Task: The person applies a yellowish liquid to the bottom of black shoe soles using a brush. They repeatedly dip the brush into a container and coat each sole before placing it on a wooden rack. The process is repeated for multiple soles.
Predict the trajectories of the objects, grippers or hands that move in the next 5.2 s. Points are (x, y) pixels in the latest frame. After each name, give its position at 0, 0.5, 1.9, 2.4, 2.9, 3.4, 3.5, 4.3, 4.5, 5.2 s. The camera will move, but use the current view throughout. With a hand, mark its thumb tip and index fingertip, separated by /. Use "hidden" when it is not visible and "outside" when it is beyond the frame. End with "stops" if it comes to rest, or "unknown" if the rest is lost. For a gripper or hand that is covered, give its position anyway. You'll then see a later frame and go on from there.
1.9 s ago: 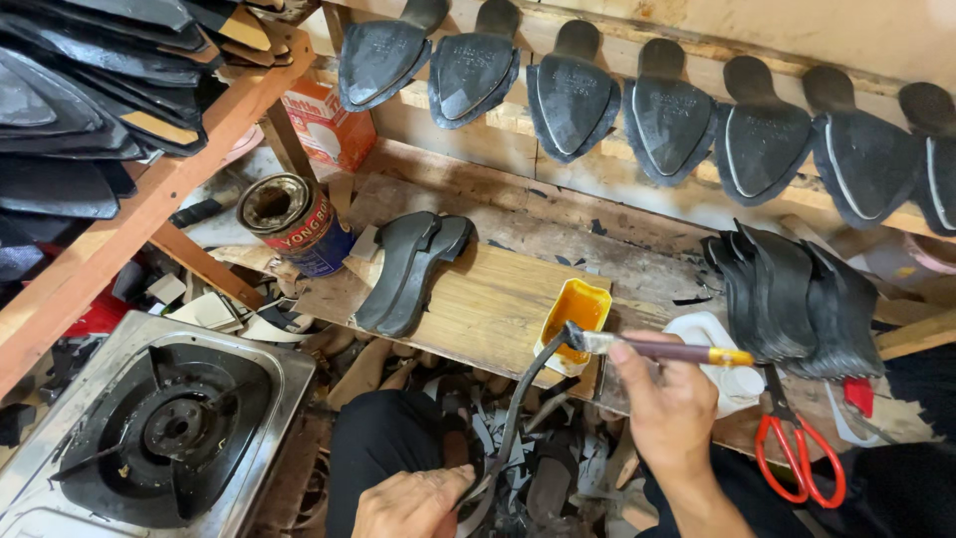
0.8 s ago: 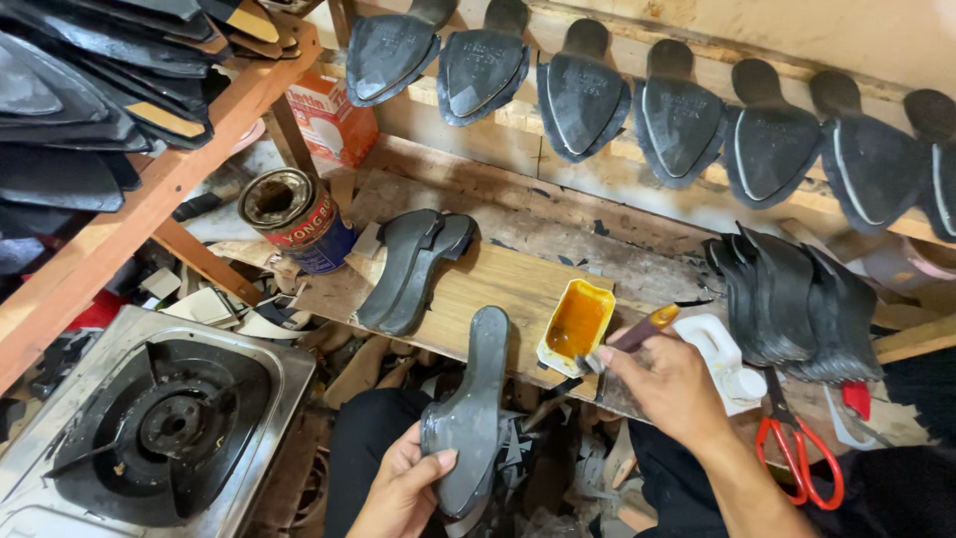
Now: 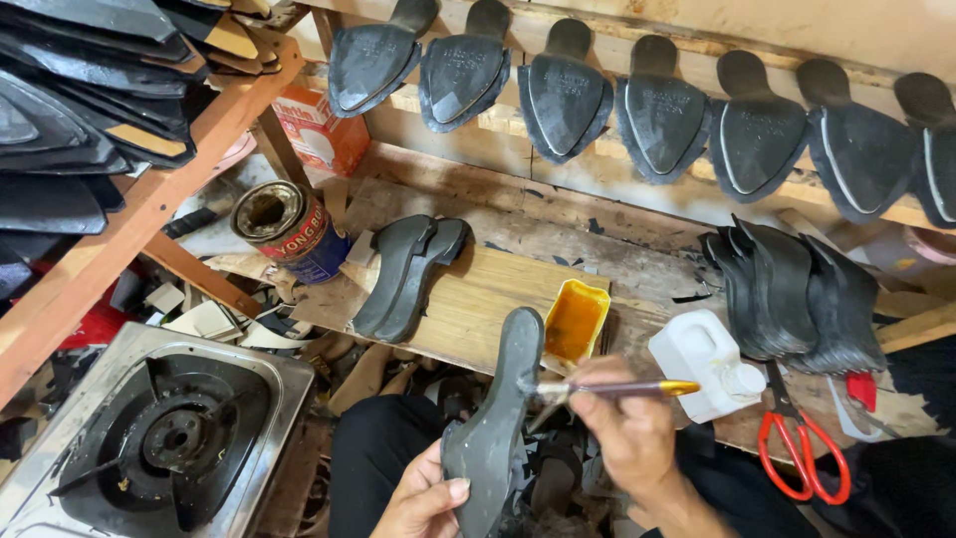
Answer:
brush with purple and yellow handle: (609, 389) (621, 340) (589, 417) (593, 417) (571, 452) (574, 489) (573, 466) (604, 477) (563, 510) (609, 326)
black pointed shoe sole: (496, 423) (518, 433) (493, 383) (502, 380) (486, 362) (484, 368) (488, 373) (478, 379) (471, 374) (475, 411)
left hand: (464, 485)/(484, 433) (478, 493)/(490, 448) (489, 429)/(488, 399) (498, 413)/(496, 388) (485, 395)/(482, 368) (483, 399)/(480, 372) (485, 402)/(483, 375) (470, 402)/(467, 375) (468, 405)/(464, 375) (453, 470)/(466, 426)
right hand: (574, 400)/(575, 388) (593, 351)/(599, 336) (560, 419)/(566, 405) (570, 417)/(573, 403) (546, 448)/(554, 436) (532, 482)/(541, 465) (544, 459)/(553, 443) (555, 472)/(565, 458) (536, 492)/(542, 476) (587, 341)/(598, 336)

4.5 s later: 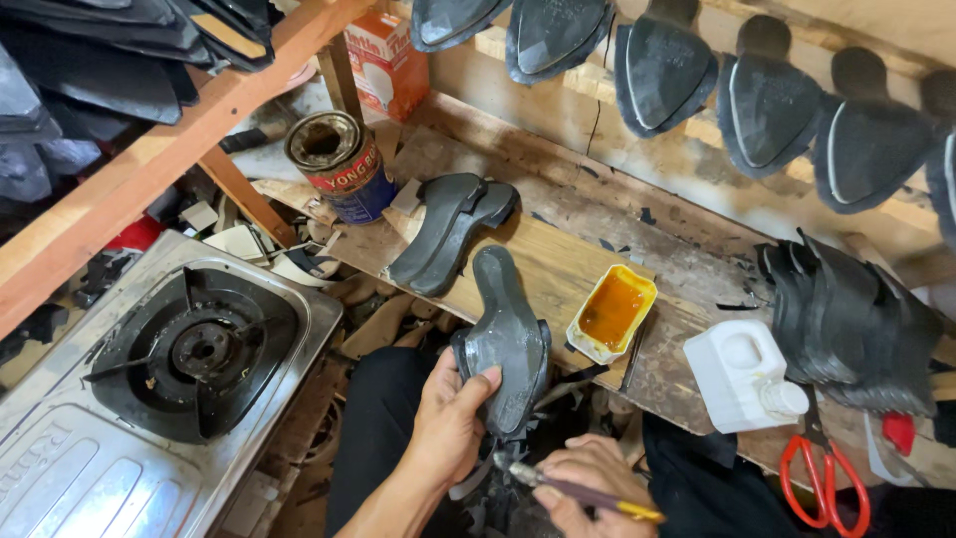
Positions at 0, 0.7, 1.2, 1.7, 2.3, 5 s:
brush with purple and yellow handle: (580, 492) (656, 319) (669, 333) (624, 350) (599, 430) hidden
black pointed shoe sole: (505, 342) (499, 379) (516, 382) (544, 390) (534, 369) hidden
left hand: (498, 372)/(497, 342) (469, 432)/(487, 392) (475, 452)/(499, 397) (501, 467)/(532, 411) (494, 439)/(521, 391) unknown
right hand: (554, 469)/(564, 454) (631, 331)/(641, 327) (637, 350)/(637, 342) (595, 365)/(599, 354) (564, 443)/(574, 424) unknown

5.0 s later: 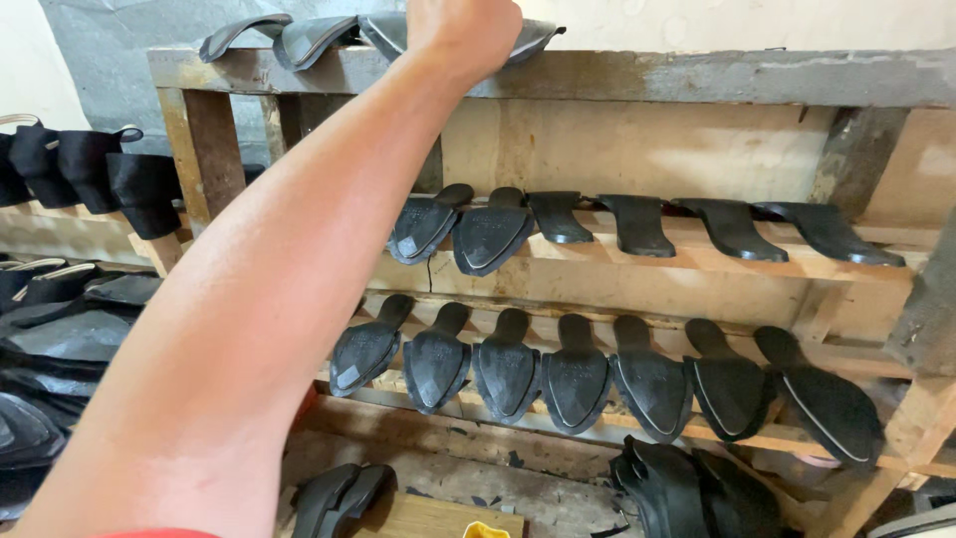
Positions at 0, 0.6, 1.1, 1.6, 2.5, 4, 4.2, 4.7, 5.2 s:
black pointed shoe sole: (317, 504) (317, 504) (311, 512) outside outside outside outside outside outside

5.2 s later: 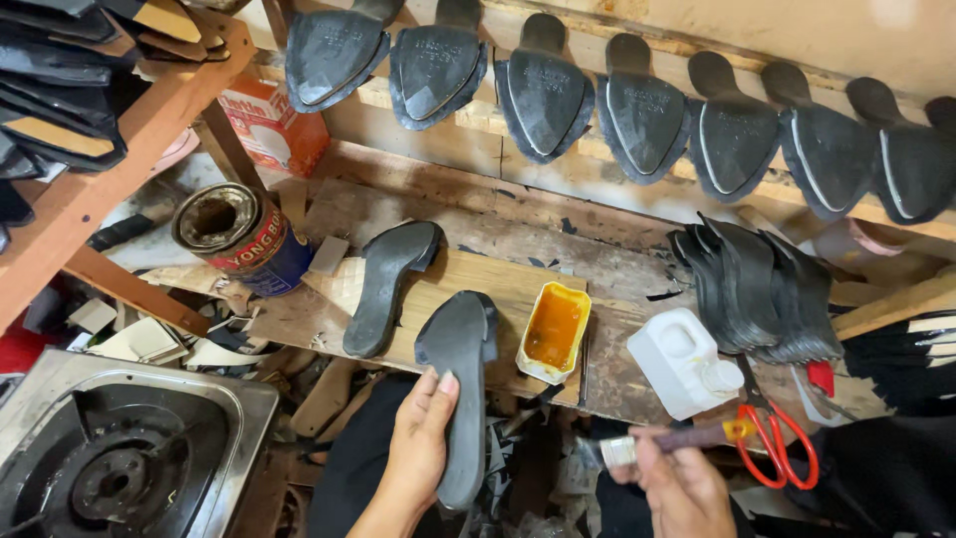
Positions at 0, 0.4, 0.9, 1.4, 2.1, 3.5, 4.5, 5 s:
brush with purple and yellow handle: (669, 441) (606, 326) (599, 314) (606, 350) (618, 399) (620, 419) (611, 391) (609, 364)
black pointed shoe sole: (459, 392) (448, 400) (436, 404) (464, 379) (515, 406) (503, 352) (474, 375) (536, 479)
left hand: (447, 382)/(461, 369) (441, 395)/(486, 394) (438, 425)/(467, 400) (479, 426)/(494, 428) (510, 465)/(522, 422) (512, 392)/(512, 373) (529, 430)/(508, 383) (511, 519)/(512, 483)
right hand: (648, 454)/(637, 434) (580, 339)/(588, 328) (572, 331)/(582, 325) (596, 361)/(584, 356) (578, 409)/(586, 396) (585, 421)/(592, 403) (570, 429)/(599, 359) (583, 391)/(587, 338)

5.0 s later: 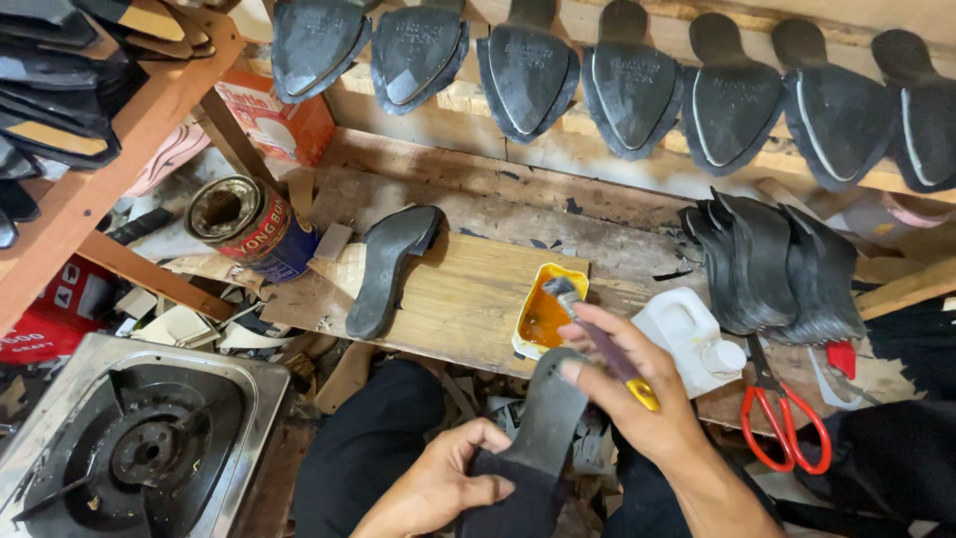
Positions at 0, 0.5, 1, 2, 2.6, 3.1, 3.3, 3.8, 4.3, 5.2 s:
brush with purple and yellow handle: (603, 344) (589, 294) (612, 314) (588, 415) (637, 344) (616, 348) (577, 349) (583, 358) (575, 288) (585, 328)
black pointed shoe sole: (530, 456) (489, 418) (485, 416) (506, 420) (521, 447) (519, 435) (535, 436) (480, 388) (481, 397) (507, 429)
left hand: (509, 494)/(510, 460) (481, 443)/(474, 419) (479, 448)/(473, 414) (496, 442)/(493, 410) (501, 476)/(505, 447) (480, 423)/(481, 419) (521, 459)/(522, 449) (464, 390)/(468, 363) (470, 393)/(474, 374) (505, 415)/(513, 406)
right hand: (576, 370)/(582, 318) (566, 308)/(580, 300) (595, 319)/(595, 327) (555, 413)/(564, 400) (606, 348)/(614, 336) (596, 372)/(593, 322) (555, 398)/(552, 323) (553, 383)/(553, 329) (555, 305)/(571, 294) (558, 350)/(559, 340)

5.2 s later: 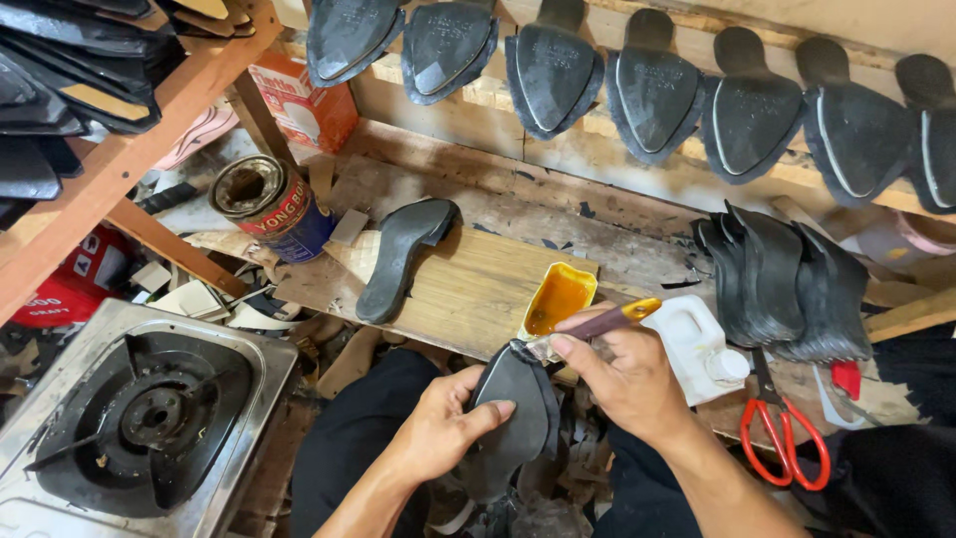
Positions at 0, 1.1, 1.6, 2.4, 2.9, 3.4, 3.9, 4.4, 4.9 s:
brush with purple and yellow handle: (592, 327) (619, 412) (579, 461) (588, 300) (592, 381) (589, 397) (594, 450) (577, 430) (625, 390)
black pointed shoe sole: (508, 421) (491, 410) (475, 399) (434, 387) (476, 393) (481, 387) (455, 357) (397, 315) (418, 364)
left hand: (507, 408)/(515, 400) (474, 369)/(482, 353) (443, 347)/(451, 340) (392, 349)/(402, 337) (438, 337)/(448, 329) (445, 339)/(456, 328) (409, 324)/(416, 313) (351, 317)/(338, 294) (354, 400)/(375, 384)
right hand: (564, 347)/(565, 338) (577, 414)/(583, 396) (554, 469)/(560, 451) (568, 313)/(578, 308) (566, 404)/(560, 386) (560, 412)/(564, 388) (562, 451)/(572, 430) (543, 433)/(551, 418) (598, 393)/(605, 377)

